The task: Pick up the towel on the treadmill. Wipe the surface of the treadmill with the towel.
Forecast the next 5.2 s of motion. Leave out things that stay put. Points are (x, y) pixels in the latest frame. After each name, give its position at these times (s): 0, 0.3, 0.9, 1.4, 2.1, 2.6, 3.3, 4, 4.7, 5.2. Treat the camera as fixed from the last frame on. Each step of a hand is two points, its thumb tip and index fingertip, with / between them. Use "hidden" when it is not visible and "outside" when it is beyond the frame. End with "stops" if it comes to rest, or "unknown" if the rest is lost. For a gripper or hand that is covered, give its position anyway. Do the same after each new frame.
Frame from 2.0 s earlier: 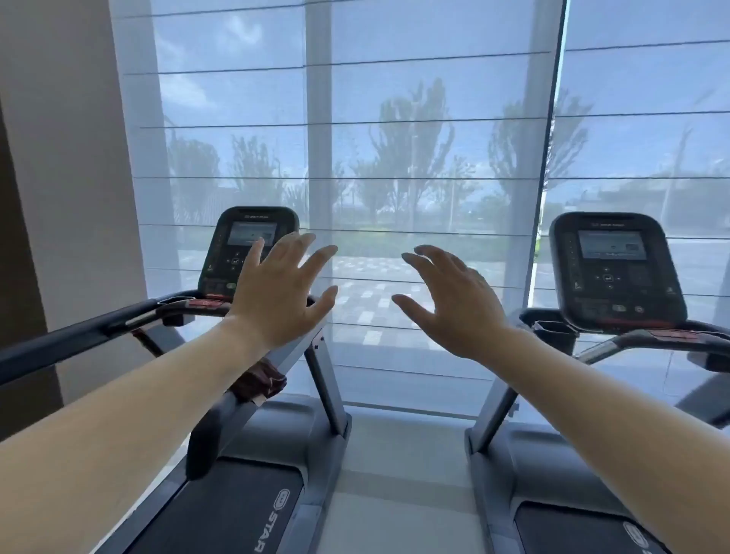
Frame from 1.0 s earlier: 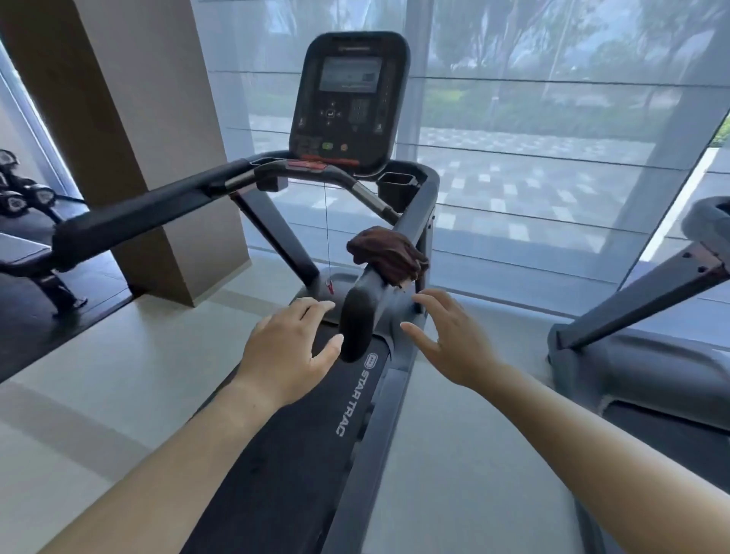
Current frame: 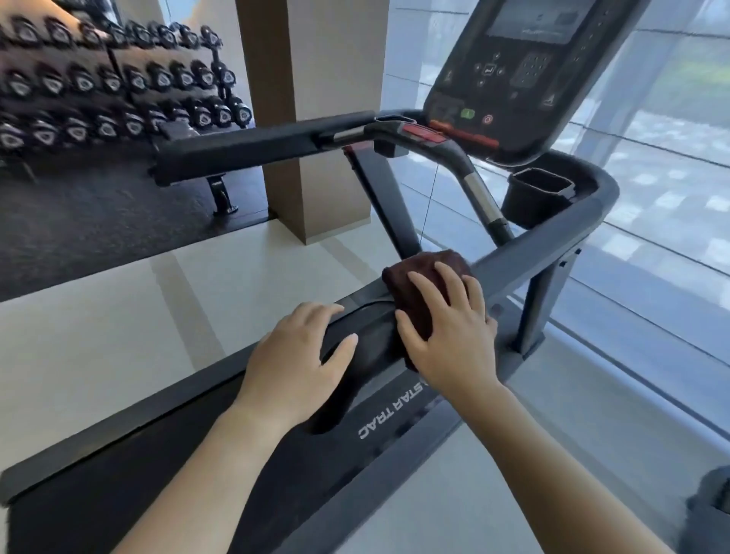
dark brown towel: (427, 295) (427, 297) (465, 456) outside outside (527, 420) (450, 394) (422, 383) (427, 357) (426, 357)
left hand: (353, 334)/(346, 304) (347, 330)/(345, 302) (353, 417)/(384, 374) outside (595, 552)/(576, 508) (526, 395)/(514, 377) (442, 388)/(434, 376) (411, 381)/(406, 372) (410, 366)/(402, 358) (410, 370)/(401, 358)
right hand: (398, 309)/(410, 273) (388, 303)/(410, 263) (459, 463)/(469, 415) outside outside/(596, 543) (539, 410)/(528, 388) (456, 388)/(448, 377) (424, 377)/(419, 369) (420, 362)/(417, 351) (417, 362)/(415, 348)

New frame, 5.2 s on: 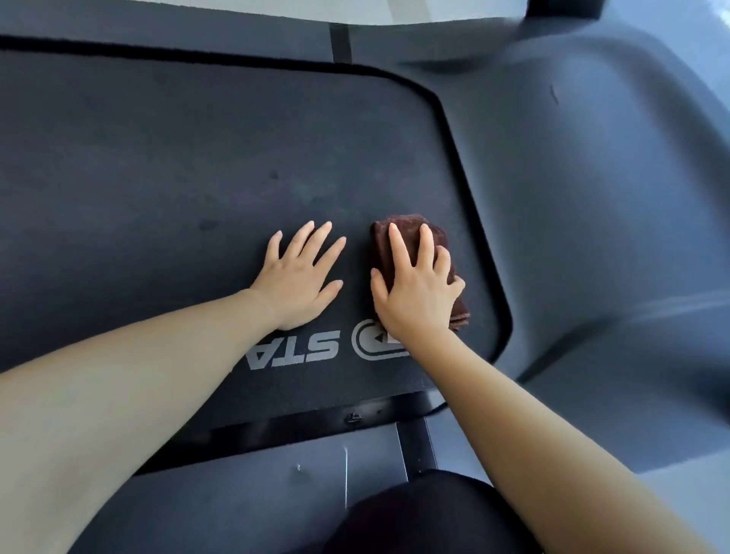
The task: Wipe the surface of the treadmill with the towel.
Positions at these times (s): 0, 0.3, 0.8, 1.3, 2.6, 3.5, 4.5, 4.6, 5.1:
dark brown towel: (416, 271) (413, 287) (423, 314) (437, 316) (409, 216) (403, 113) (372, 178) (370, 165) (366, 112)
left hand: (340, 280)/(339, 234) (369, 275)/(363, 229) (353, 288)/(357, 242) (370, 282)/(372, 239) (362, 192)/(357, 154) (361, 161)/(350, 123) (289, 178)/(297, 151) stops
right hand: (375, 270)/(395, 228) (376, 289)/(404, 237) (394, 315)/(414, 265) (407, 314)/(426, 270) (382, 202)/(395, 168) (379, 101)/(388, 72) (344, 169)/(354, 141) (342, 154)/(352, 126) (338, 106)/(349, 80)

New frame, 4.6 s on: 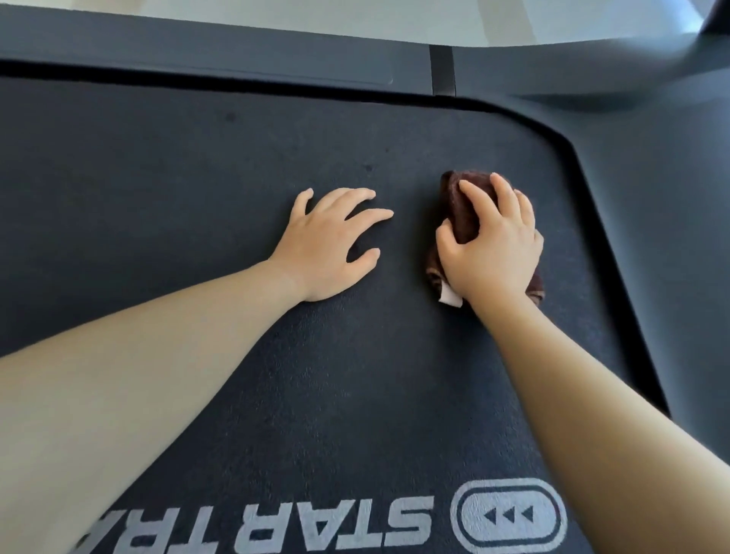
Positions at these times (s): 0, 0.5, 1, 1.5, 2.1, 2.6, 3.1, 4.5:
dark brown towel: (481, 238) (478, 162) (458, 281) (452, 163) (446, 237) (411, 218) (403, 142) (365, 143)
left hand: (374, 248)/(385, 211) (376, 248)/(388, 211) (363, 246)/(376, 209) (351, 230)/(362, 197) (350, 230)/(363, 197) (313, 229)/(323, 196) (312, 228)/(325, 196) (263, 242)/(250, 194)
right hand: (446, 222)/(461, 184) (443, 154)/(459, 119) (416, 274)/(436, 229) (419, 151)/(436, 115) (407, 231)/(423, 187) (373, 205)/(390, 163) (366, 133)/(381, 95) (324, 129)/(339, 93)

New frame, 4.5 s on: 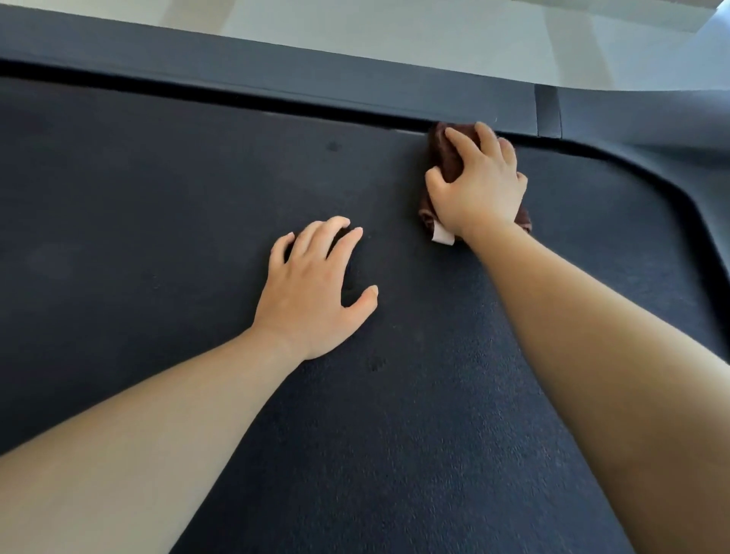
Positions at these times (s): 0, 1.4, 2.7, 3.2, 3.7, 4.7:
dark brown towel: (471, 183) (495, 455) (388, 382) (394, 229) (399, 164) (346, 208)
left hand: (373, 284)/(356, 229) (371, 423)/(370, 357) (314, 354)/(320, 287) (296, 264)/(301, 218) (296, 264)/(303, 217) (235, 233)/(246, 198)
right hand: (433, 166)/(448, 129) (430, 448)/(453, 379) (345, 352)/(368, 300) (355, 209)/(371, 168) (362, 147)/(380, 111) (305, 188)/(321, 150)

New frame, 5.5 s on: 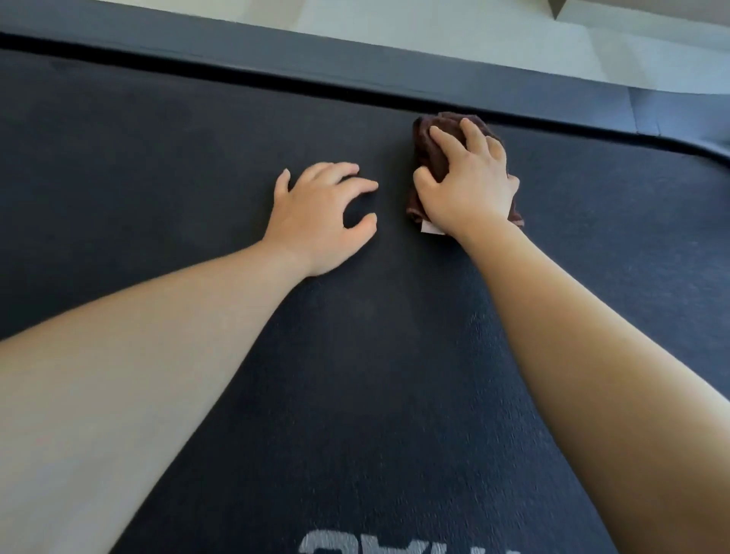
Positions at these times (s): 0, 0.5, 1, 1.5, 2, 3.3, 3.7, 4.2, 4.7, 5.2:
dark brown towel: (461, 172) (441, 389) (407, 325) (412, 448) (388, 341) (388, 176) (355, 292) (330, 332) (259, 369) (130, 502)
left hand: (375, 212)/(377, 182) (317, 323)/(328, 273) (288, 383)/(305, 329) (289, 383)/(304, 333) (272, 308)/(280, 249) (295, 208)/(293, 164) (276, 215)/(291, 187) (158, 359)/(185, 304) (154, 361)/(179, 297) outside/(45, 353)
right hand: (422, 166)/(434, 126) (378, 385)/(392, 317) (347, 313)/(365, 254) (335, 463)/(361, 365) (328, 330)/(345, 264) (341, 175)/(361, 131) (300, 299)/(323, 240) (268, 345)/(286, 278) (200, 369)/(223, 294) (79, 528)/(86, 426)

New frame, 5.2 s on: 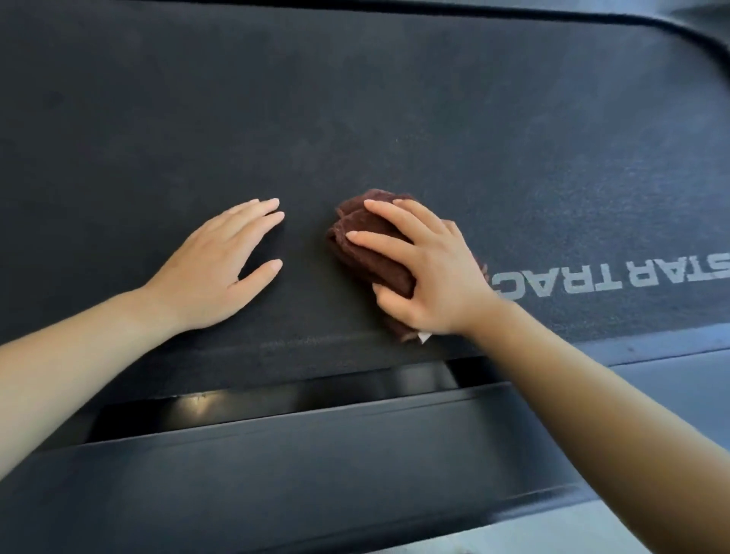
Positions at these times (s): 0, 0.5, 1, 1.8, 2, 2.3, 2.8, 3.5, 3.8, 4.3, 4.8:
dark brown towel: (401, 263) (391, 273) (381, 206) (375, 61) (379, 29) (382, 46) (352, 125) (330, 61) (322, 152) (314, 124) (291, 83)
left hand: (278, 260)/(280, 213) (269, 269)/(269, 219) (278, 196)/(274, 155) (294, 107)/(294, 74) (294, 107)/(294, 76) (294, 108)/(293, 77) (249, 118)/(253, 85) (249, 116)/(248, 80) (247, 114)/(245, 83) (223, 120)/(229, 91) (201, 118)/(189, 79)
right hand: (374, 285)/(352, 232) (357, 291)/(337, 238) (349, 213)/(341, 164) (348, 55)/(344, 18) (354, 25)/outside (353, 47)/(352, 15) (318, 134)/(311, 93) (296, 66)/(296, 28) (284, 162)/(289, 119) (274, 127)/(284, 89) (252, 76)/(261, 42)

